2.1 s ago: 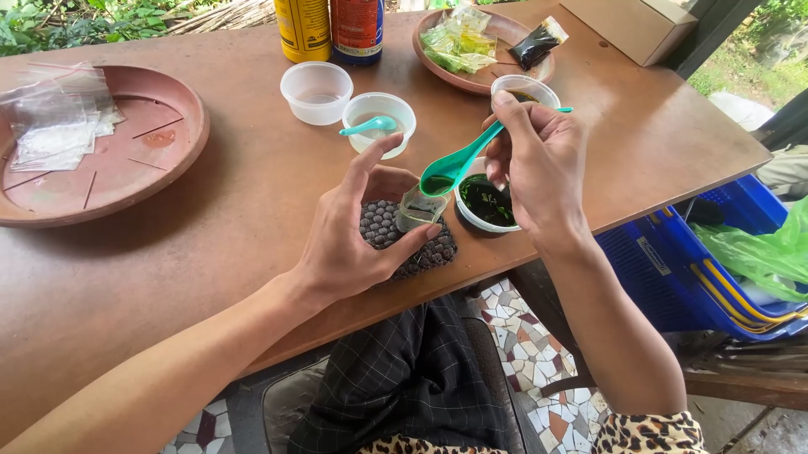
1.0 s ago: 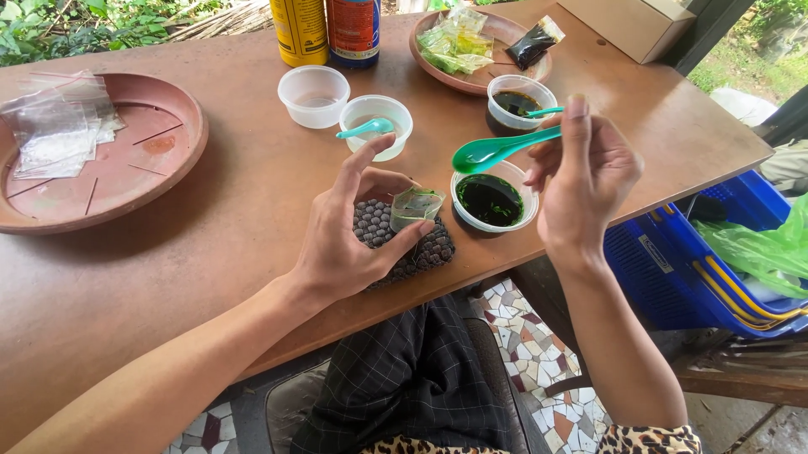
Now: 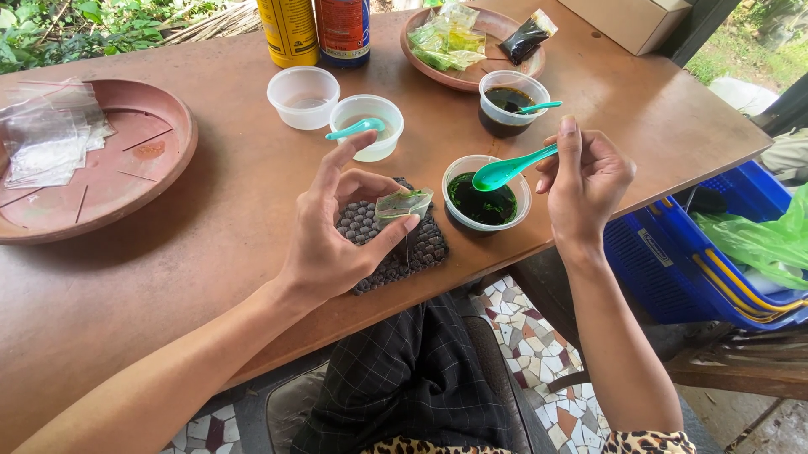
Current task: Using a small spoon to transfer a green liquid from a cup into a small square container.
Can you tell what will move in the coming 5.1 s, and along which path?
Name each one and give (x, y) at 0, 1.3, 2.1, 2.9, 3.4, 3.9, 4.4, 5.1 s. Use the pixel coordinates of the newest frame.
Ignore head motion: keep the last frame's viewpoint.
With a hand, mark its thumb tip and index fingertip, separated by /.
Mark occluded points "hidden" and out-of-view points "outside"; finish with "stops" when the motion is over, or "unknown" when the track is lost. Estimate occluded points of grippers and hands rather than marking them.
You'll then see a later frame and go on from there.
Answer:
teal green plastic soup spoon: (515, 165) (516, 151) (458, 159) (506, 140) (512, 149) (512, 156) (509, 159) (511, 163)
left hand: (414, 219)/(374, 134) (420, 229)/(379, 141) (424, 232)/(380, 140) (420, 228)/(377, 140) (420, 228)/(379, 139) (423, 232)/(391, 149) (426, 236)/(414, 187) (427, 234)/(409, 202)
right hand: (569, 121)/(545, 149) (544, 103)/(535, 132) (493, 98)/(479, 138) (575, 91)/(544, 119) (568, 103)/(542, 130) (569, 116)/(541, 140) stops

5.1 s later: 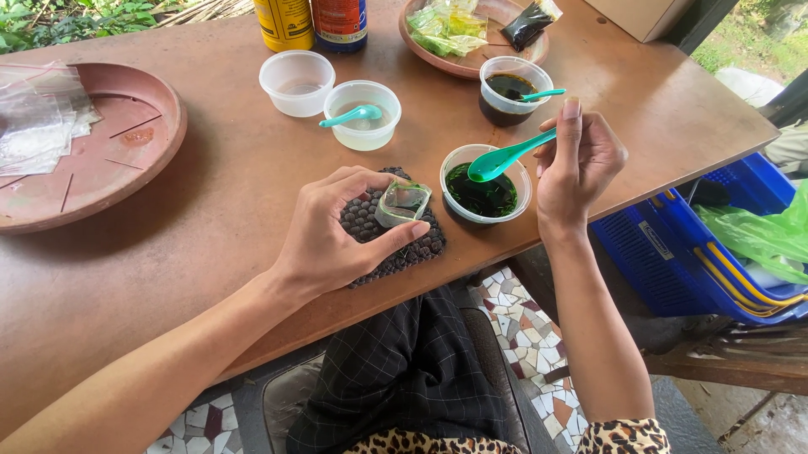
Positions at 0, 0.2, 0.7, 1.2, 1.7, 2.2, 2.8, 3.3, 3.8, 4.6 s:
teal green plastic soup spoon: (513, 153) (512, 152) (511, 153) (507, 157) (515, 153) (505, 136) (449, 155) (435, 181) (444, 180) (521, 150)
left hand: (425, 225)/(406, 192) (424, 225)/(405, 190) (423, 224)/(410, 189) (423, 225)/(411, 181) (422, 224)/(397, 156) (423, 228)/(389, 149) (422, 225)/(382, 140) (425, 230)/(395, 153) (424, 226)/(411, 186) (417, 218)/(408, 189)
right hand: (573, 104)/(542, 133) (572, 103)/(543, 133) (569, 103)/(543, 134) (553, 105)/(524, 136) (544, 99)/(531, 135) (534, 75)/(522, 114) (493, 83)/(473, 130) (454, 181)/(451, 172) (477, 162)/(470, 172) (589, 103)/(552, 129)

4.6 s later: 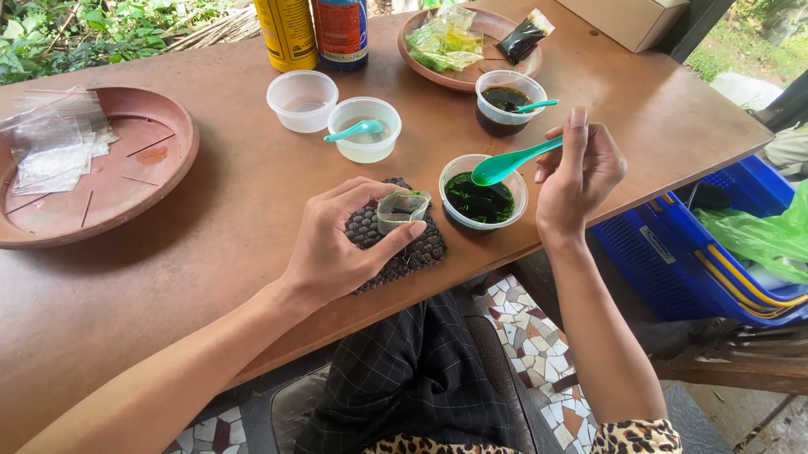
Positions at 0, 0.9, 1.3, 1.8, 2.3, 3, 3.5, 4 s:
teal green plastic soup spoon: (516, 159) (510, 173) (517, 170) (518, 148) (453, 160) (447, 178) (514, 163) (498, 163)
right hand: (579, 113)/(545, 138) (554, 120)/(528, 150) (543, 117)/(528, 147) (540, 93)/(529, 122) (485, 96)/(474, 137) (494, 144)/(476, 156) (578, 111)/(551, 139) (540, 133)/(527, 147)

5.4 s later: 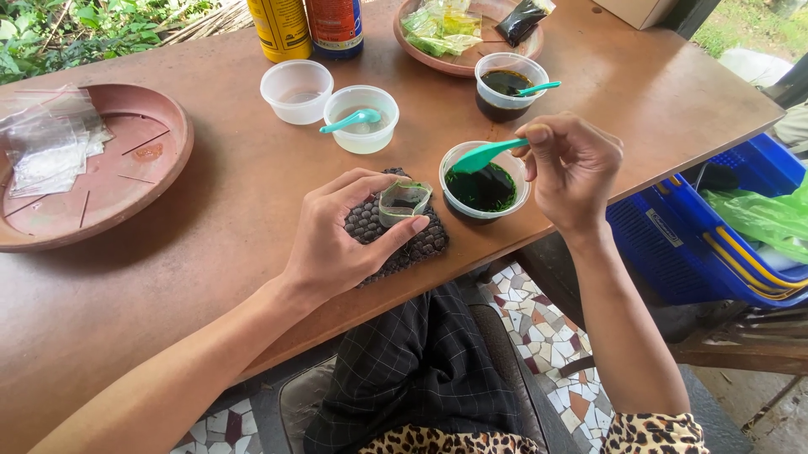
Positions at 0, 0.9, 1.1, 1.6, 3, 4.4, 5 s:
teal green plastic soup spoon: (495, 149) (516, 155) (512, 160) (519, 152) (434, 177) (512, 144) (507, 149)
right hand: (530, 126)/(520, 134) (561, 111)/(544, 136) (553, 109)/(536, 141) (546, 101)/(536, 134) (450, 156)/(452, 166) (574, 98)/(543, 127) (564, 97)/(537, 129)

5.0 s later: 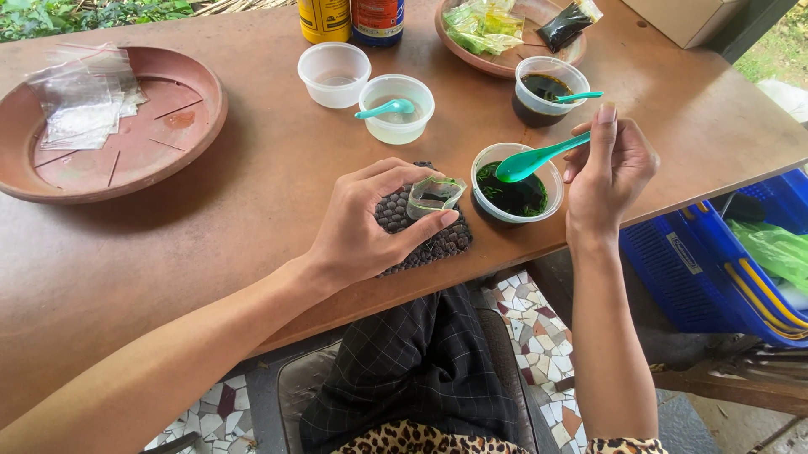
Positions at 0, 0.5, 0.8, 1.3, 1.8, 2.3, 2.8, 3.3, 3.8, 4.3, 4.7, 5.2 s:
right hand: (608, 108)/(575, 139) (608, 108)/(576, 140) (608, 108)/(575, 139) (610, 109)/(577, 139) (611, 110)/(578, 139) (614, 110)/(580, 140) (615, 112)/(580, 140) (604, 126)/(569, 147) (622, 124)/(585, 143) (623, 122)/(588, 139) (607, 117)/(577, 142) (593, 112)/(560, 149)

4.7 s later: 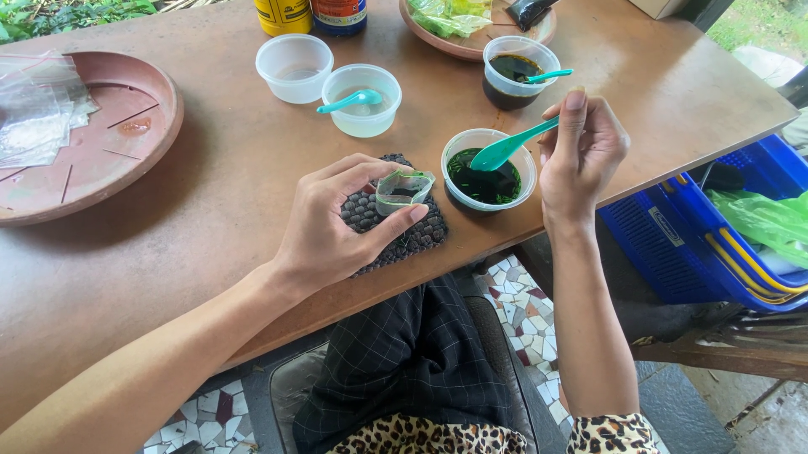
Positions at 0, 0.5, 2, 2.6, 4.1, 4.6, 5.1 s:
teal green plastic soup spoon: (513, 143) (511, 154) (445, 139) (481, 138) (516, 156) (526, 133) (462, 133)
right hand: (575, 96)/(548, 123) (561, 92)/(531, 131) (491, 59)/(473, 111) (563, 81)/(520, 109) (556, 98)/(534, 130) (554, 83)/(544, 108) (501, 59)/(487, 103)

